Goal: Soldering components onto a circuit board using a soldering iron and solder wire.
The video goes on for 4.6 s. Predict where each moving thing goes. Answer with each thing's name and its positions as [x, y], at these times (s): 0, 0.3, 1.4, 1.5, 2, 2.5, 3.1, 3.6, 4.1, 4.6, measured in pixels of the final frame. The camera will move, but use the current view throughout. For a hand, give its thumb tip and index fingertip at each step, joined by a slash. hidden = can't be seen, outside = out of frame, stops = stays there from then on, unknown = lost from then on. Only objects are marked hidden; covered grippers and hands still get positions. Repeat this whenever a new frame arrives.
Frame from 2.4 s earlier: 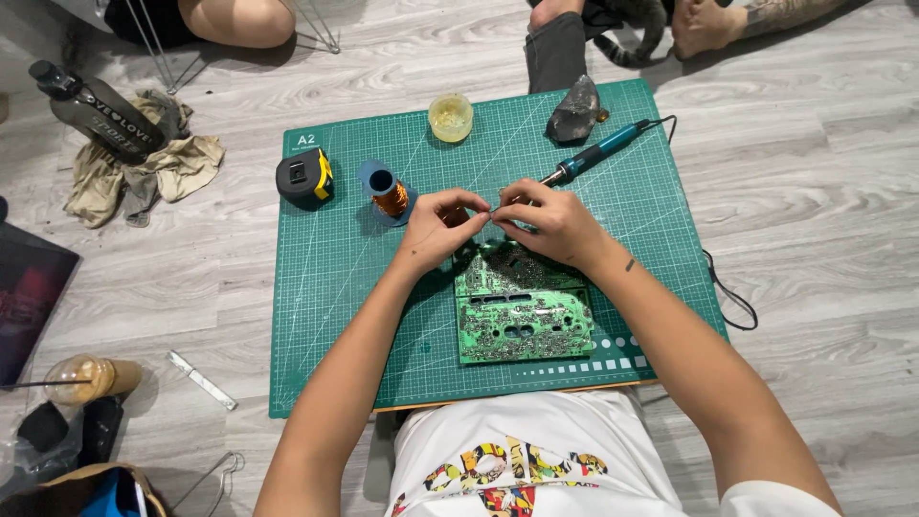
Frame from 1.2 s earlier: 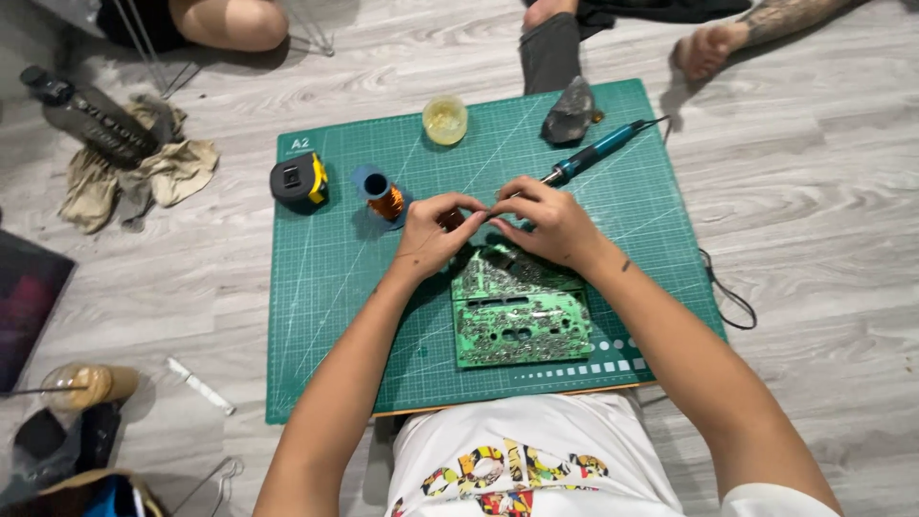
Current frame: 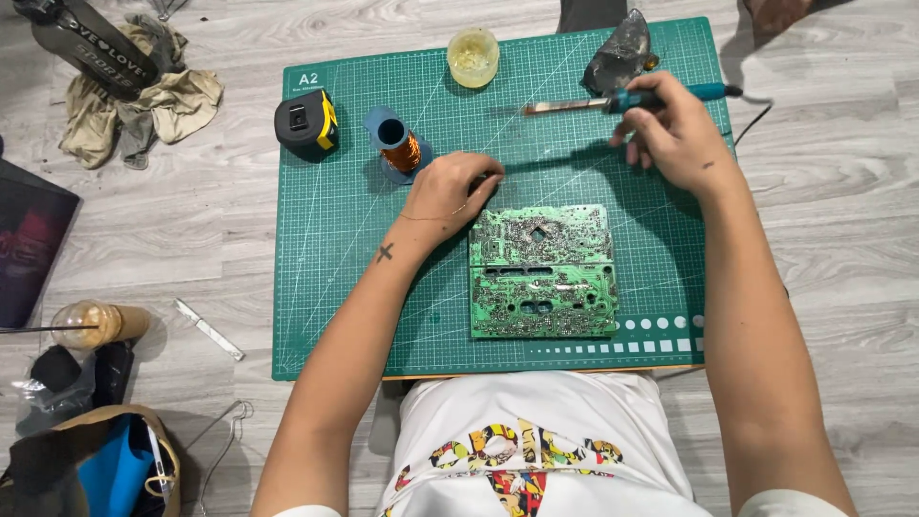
teal soldering iron: [622, 102] [641, 71] [677, 96] [671, 106] [639, 122] [633, 124] stops
left hand: [494, 178]/[496, 173] [477, 168]/[479, 160] [491, 170]/[493, 163] [497, 174]/[501, 170] [510, 204]/[517, 198] [507, 210]/[519, 201] stops
right hand: [629, 112]/[623, 92] [650, 90]/[664, 56] [704, 66]/[679, 67] [690, 82]/[666, 87] [631, 109]/[626, 112] [618, 120]/[619, 122] [616, 130]/[615, 130] stops

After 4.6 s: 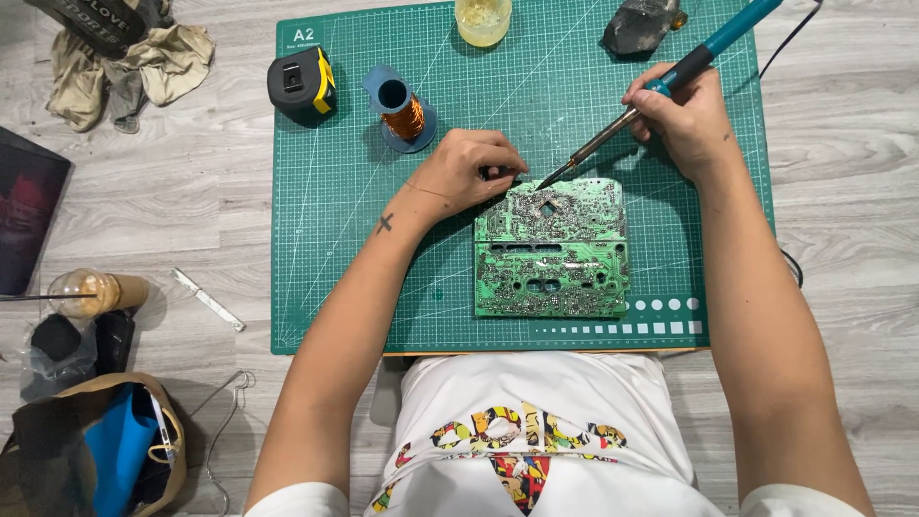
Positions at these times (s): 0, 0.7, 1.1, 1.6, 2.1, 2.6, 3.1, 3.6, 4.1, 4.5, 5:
right hand: [635, 96]/[632, 95] [637, 94]/[636, 95] [637, 95]/[634, 95] [636, 95]/[635, 95] [635, 97]/[632, 94] [635, 91]/[633, 93] [631, 93]/[627, 91] [621, 91]/[618, 98] stops

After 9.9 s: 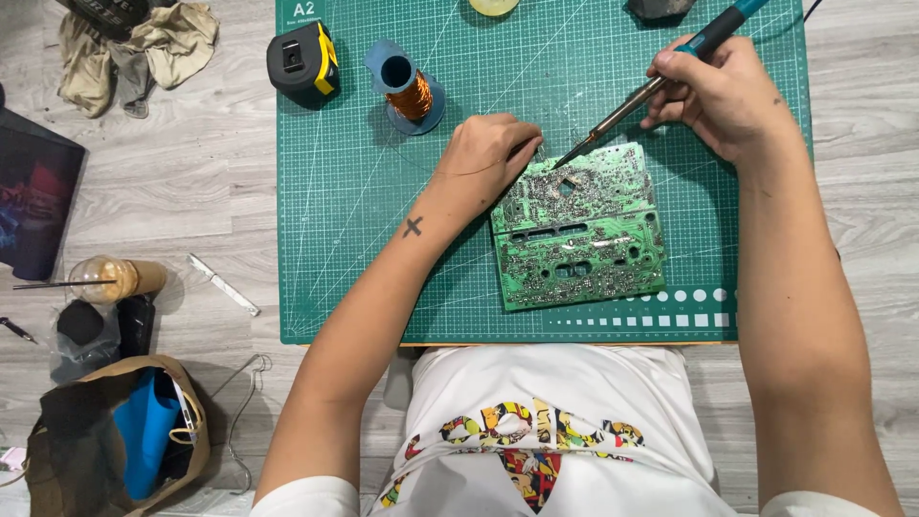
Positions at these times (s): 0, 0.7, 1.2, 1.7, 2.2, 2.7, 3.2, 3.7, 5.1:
teal soldering iron: [681, 60] [699, 59] [746, 66] [761, 84] [765, 165] [766, 205] [764, 205] [764, 208] [815, 180]
right hand: [660, 60]/[655, 67] [709, 23]/[705, 34] [741, 30]/[740, 43] [740, 68]/[740, 77] [740, 146]/[742, 150] [744, 176]/[751, 194] [750, 169]/[755, 188] [745, 175]/[752, 198] [815, 152]/[809, 159]

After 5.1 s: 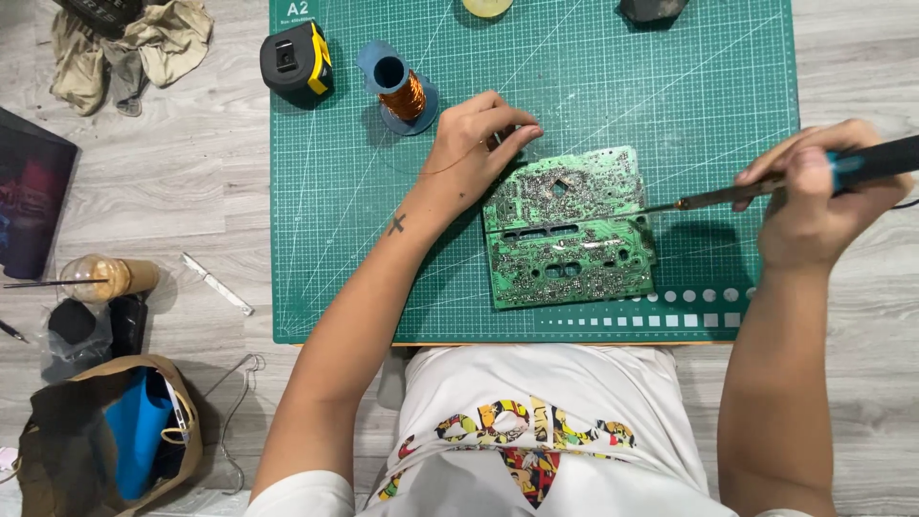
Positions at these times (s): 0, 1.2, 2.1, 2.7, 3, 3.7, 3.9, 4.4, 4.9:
teal soldering iron: [804, 177] [714, 72] [711, 81] stops
thin copper wire strand: [454, 162] [455, 123] [447, 173] [447, 181] [447, 182] [447, 184] [447, 184] [447, 185] [456, 192]
left hand: [538, 132]/[534, 127] [492, 103]/[506, 94] [531, 135]/[543, 124] [529, 153]/[546, 141] [528, 150]/[547, 141] [526, 152]/[545, 144] [528, 151]/[546, 145] [532, 151]/[547, 145] [537, 151]/[548, 144]
right hand: [804, 150]/[798, 156] [706, 53]/[688, 56] [699, 65]/[688, 65] [692, 72]/[683, 74] stops

